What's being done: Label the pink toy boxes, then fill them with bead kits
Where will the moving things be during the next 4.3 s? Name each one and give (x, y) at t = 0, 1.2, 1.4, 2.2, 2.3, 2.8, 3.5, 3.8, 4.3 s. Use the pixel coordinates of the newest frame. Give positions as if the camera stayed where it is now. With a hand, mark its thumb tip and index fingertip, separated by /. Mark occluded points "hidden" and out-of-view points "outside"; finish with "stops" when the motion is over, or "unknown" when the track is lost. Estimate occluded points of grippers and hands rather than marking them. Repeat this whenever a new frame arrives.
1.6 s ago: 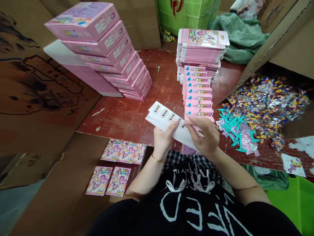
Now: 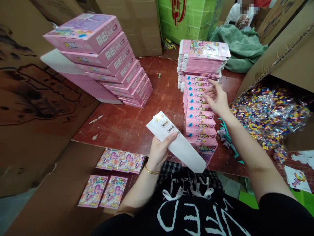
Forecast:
white label backing sheet: (176, 142) (177, 151) (173, 149) (169, 142) (168, 142) (172, 148) (178, 163) (176, 159) (177, 159)
left hand: (177, 133)/(174, 130) (169, 131)/(167, 130) (164, 130)/(162, 128) (159, 122)/(158, 124) (159, 122)/(158, 123) (164, 130)/(163, 129) (172, 145)/(172, 148) (170, 142)/(171, 140) (174, 145)/(174, 144)
right hand: (199, 97)/(202, 87) (197, 116)/(202, 100) (204, 89)/(203, 74) (199, 87)/(198, 86) (200, 87)/(197, 86) (187, 91)/(188, 91) (179, 149)/(177, 150) (179, 149)/(181, 135) (174, 143)/(183, 122)

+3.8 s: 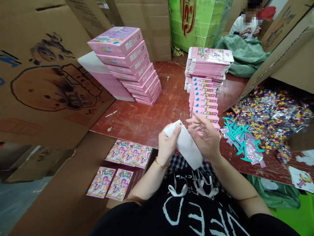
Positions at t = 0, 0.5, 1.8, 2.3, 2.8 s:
white label backing sheet: (184, 143) (185, 141) (165, 140) (160, 133) hidden
left hand: (180, 127)/(180, 128) (183, 128)/(183, 130) (147, 117)/(151, 116) (144, 114)/(146, 114) unknown
right hand: (188, 130)/(191, 117) (184, 125)/(192, 109) (208, 77)/(208, 64) (201, 80)/(201, 70) (203, 76)/(201, 77)

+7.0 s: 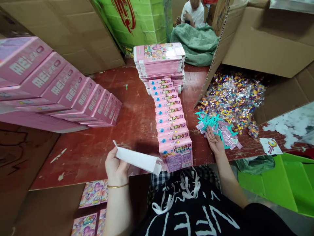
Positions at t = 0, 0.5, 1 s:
white label backing sheet: (138, 160) (135, 166) (142, 177)
left hand: (118, 145)/(115, 147) (118, 147)/(115, 148) (111, 147)/(109, 151)
right hand: (211, 139)/(218, 141) (217, 132)/(223, 140) (254, 126)/(245, 115)

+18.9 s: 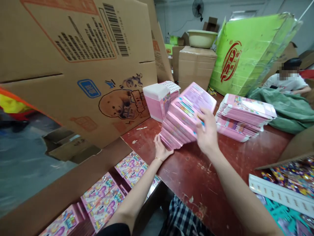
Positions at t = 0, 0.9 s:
stack of pink toy boxes: (185, 118) (206, 164)
left hand: (173, 150)/(158, 135) (160, 141)/(174, 137)

